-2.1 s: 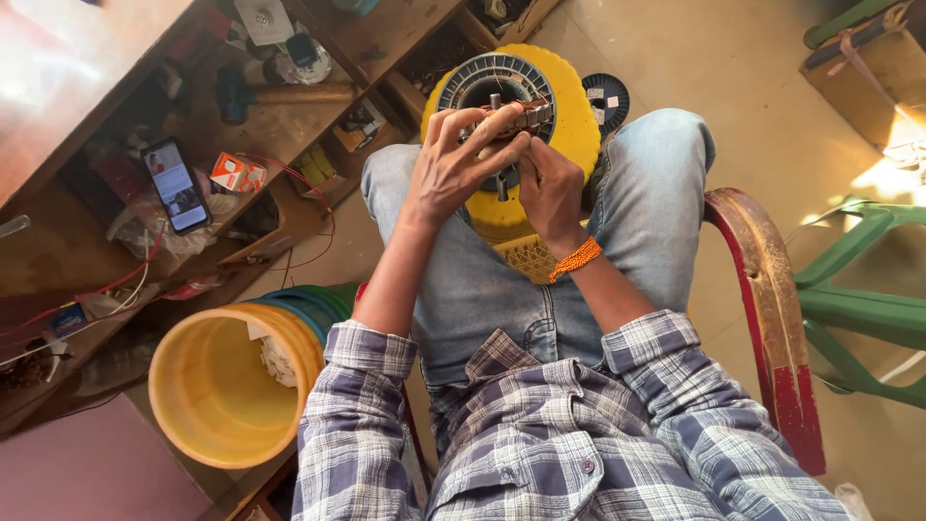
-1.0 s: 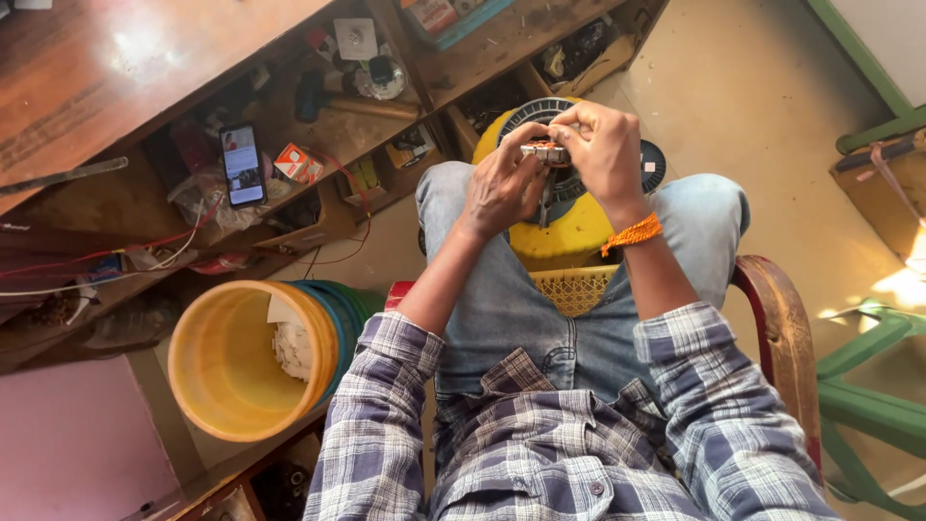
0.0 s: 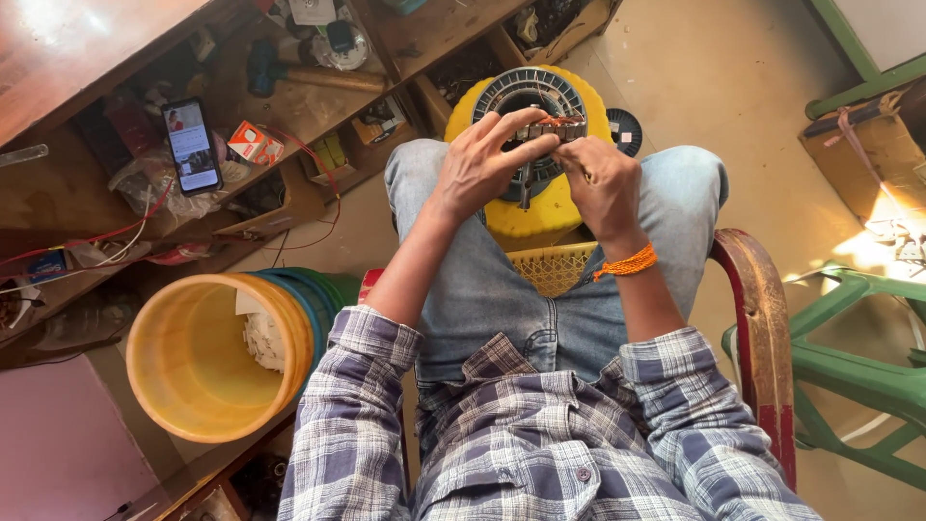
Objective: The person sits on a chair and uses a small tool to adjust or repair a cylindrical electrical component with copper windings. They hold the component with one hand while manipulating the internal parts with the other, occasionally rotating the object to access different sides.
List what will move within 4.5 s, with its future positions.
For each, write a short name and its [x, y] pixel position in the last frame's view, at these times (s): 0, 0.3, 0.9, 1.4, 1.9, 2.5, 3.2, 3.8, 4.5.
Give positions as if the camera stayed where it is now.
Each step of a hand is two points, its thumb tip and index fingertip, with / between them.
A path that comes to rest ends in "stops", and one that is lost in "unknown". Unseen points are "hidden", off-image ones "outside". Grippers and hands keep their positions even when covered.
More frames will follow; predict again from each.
left hand: [514, 154]/[553, 134] [521, 163]/[544, 152] [534, 152]/[528, 153] [538, 141]/[531, 148] [566, 149]/[564, 122] [551, 155]/[566, 131] [548, 167]/[556, 155] [536, 145]/[533, 145] [561, 152]/[564, 88]
right hand: [556, 151]/[562, 150] [541, 167]/[547, 162] [564, 144]/[569, 139] [557, 90]/[559, 87] [592, 128]/[597, 124] [566, 156]/[578, 156] [564, 170]/[567, 164] [563, 112]/[565, 109] [605, 114]/[613, 110]

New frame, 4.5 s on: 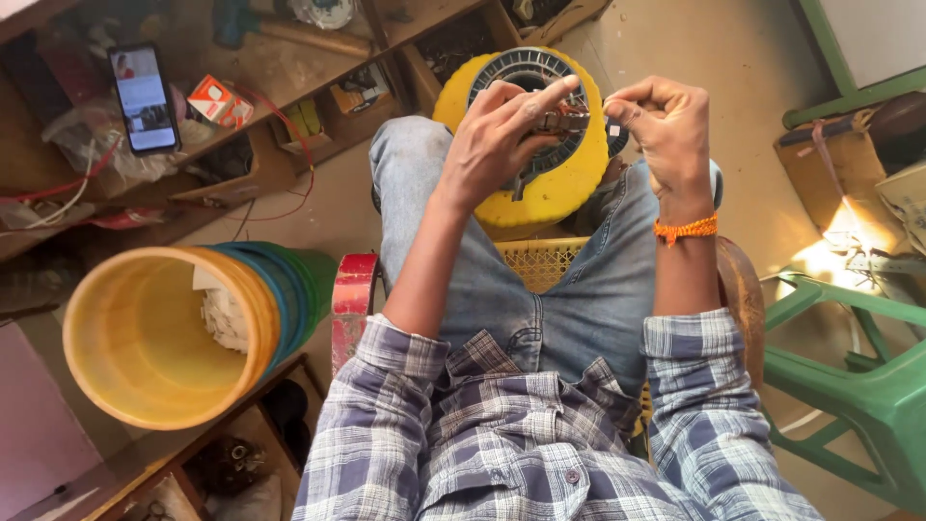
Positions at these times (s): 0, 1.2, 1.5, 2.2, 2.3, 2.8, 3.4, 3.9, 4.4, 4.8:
left hand: [558, 144]/[570, 76] [525, 144]/[524, 146] [517, 131]/[507, 137] [538, 130]/[536, 137] [538, 129]/[536, 135] [555, 145]/[565, 76] [521, 157]/[554, 131] [522, 145]/[516, 144] [530, 124]/[524, 131] [533, 128]/[525, 124]
right hand: [606, 108]/[613, 104] [538, 166]/[543, 161] [542, 169]/[548, 161] [572, 78]/[576, 73] [581, 84]/[588, 81] [579, 128]/[588, 125] [538, 154]/[541, 148] [548, 165]/[554, 161] [549, 80]/[552, 83] [575, 86]/[580, 86]

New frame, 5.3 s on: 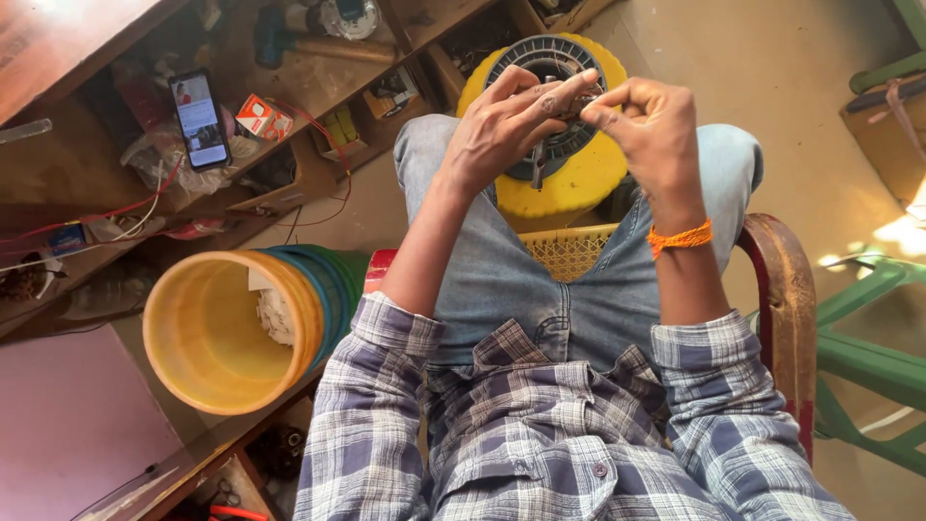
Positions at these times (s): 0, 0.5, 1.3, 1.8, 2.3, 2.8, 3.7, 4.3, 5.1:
left hand: [564, 131]/[585, 65] [551, 133]/[581, 66] [528, 139]/[550, 114] [555, 120]/[546, 119] [565, 109]/[567, 115] [548, 120]/[550, 121] [560, 128]/[577, 43] [537, 124]/[565, 63] [547, 147]/[537, 137]
right hand: [590, 113]/[597, 109] [567, 125]/[569, 126] [556, 147]/[562, 146] [573, 73]/[578, 71] [602, 64]/[609, 54] [613, 83]/[618, 77] [572, 140]/[575, 131] [542, 135]/[547, 141] [577, 134]/[584, 128]

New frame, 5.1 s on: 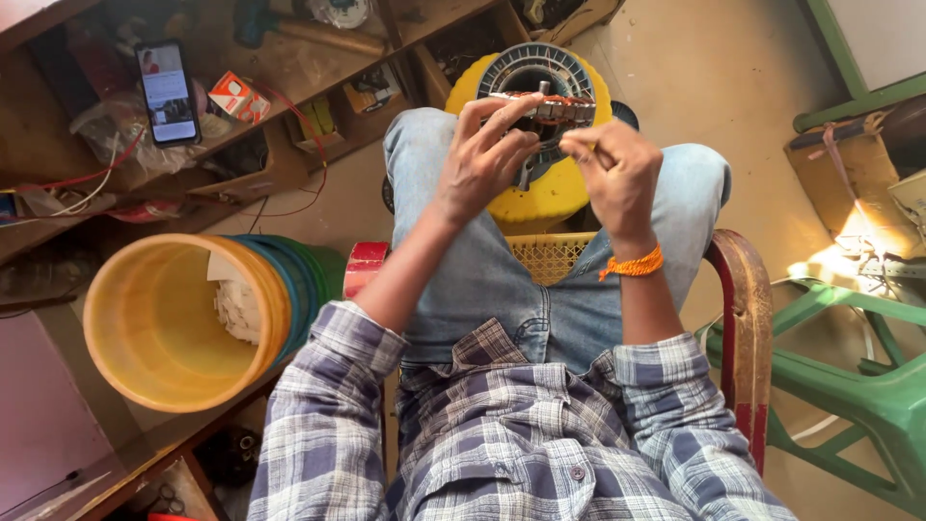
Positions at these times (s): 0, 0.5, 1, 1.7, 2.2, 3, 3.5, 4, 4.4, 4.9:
left hand: [535, 151]/[527, 141] [549, 129]/[542, 134] [545, 126]/[538, 126] [550, 141]/[569, 75] [541, 143]/[557, 105] [526, 138]/[515, 139] [532, 124]/[533, 133] [525, 128]/[526, 135] [548, 138]/[540, 128] [541, 144]/[560, 51]
right hand: [565, 141]/[573, 136] [568, 65]/[570, 65] [600, 92]/[606, 86] [599, 139]/[604, 136] [546, 160]/[550, 157] [567, 112]/[575, 112] [576, 67]/[580, 64] [562, 47]/[566, 48] [599, 94]/[605, 92] [579, 132]/[583, 130]

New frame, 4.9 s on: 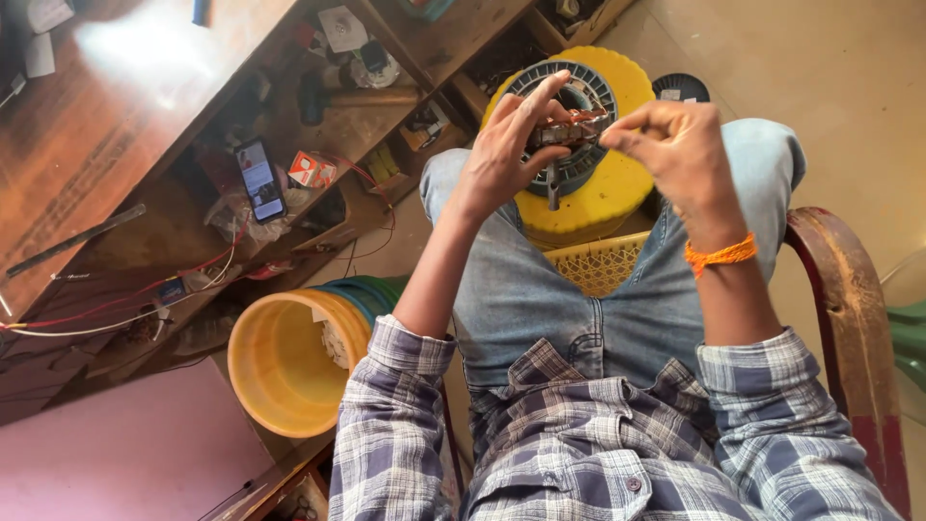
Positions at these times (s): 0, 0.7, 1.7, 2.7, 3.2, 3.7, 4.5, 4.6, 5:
left hand: [568, 158]/[559, 70] [562, 153]/[579, 114] [559, 146]/[547, 156] [573, 149]/[572, 85] [568, 149]/[568, 120] [554, 148]/[569, 121] [560, 144]/[544, 147] [562, 140]/[550, 149] [573, 141]/[561, 143]
right hand: [606, 137]/[611, 133] [580, 172]/[580, 170] [569, 98]/[571, 95] [628, 124]/[631, 117] [580, 160]/[584, 160] [572, 164]/[572, 163] [574, 116]/[579, 115] [570, 97]/[572, 98] [609, 90]/[615, 91]

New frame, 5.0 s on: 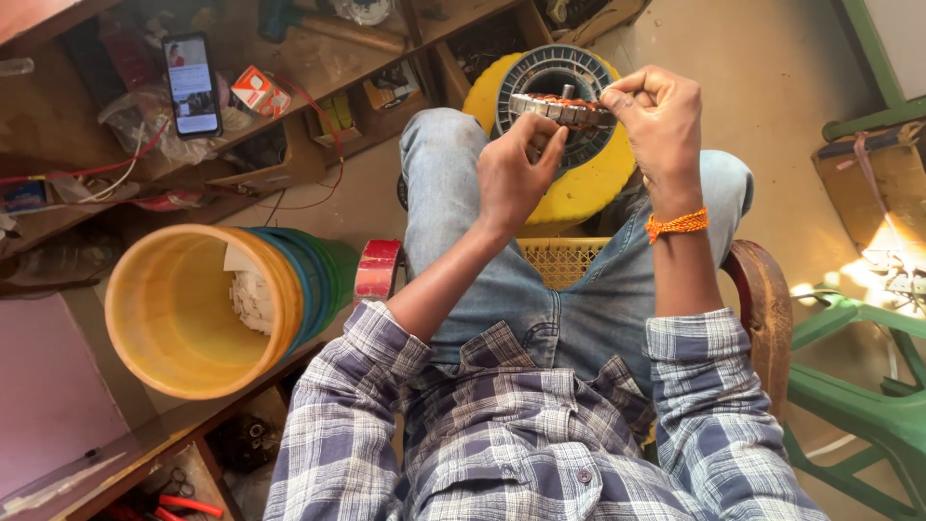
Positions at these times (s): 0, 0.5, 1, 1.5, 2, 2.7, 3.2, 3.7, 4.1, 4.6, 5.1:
left hand: [564, 133]/[552, 133] [566, 142]/[587, 89] [536, 148]/[571, 132] [562, 147]/[550, 142] [557, 129]/[556, 136] [585, 141]/[609, 61] [576, 147]/[585, 77] [545, 158]/[582, 143] [540, 154]/[553, 142] [551, 152]/[559, 139] [559, 152]/[568, 137]
right hand: [606, 94]/[611, 96] [584, 138]/[592, 138] [548, 157]/[546, 158] [584, 138]/[591, 136] [581, 82]/[584, 80] [631, 110]/[638, 109] [583, 148]/[586, 141] [568, 164]/[575, 165] [583, 165]/[591, 169] [615, 157]/[615, 155] [628, 175]/[620, 174]

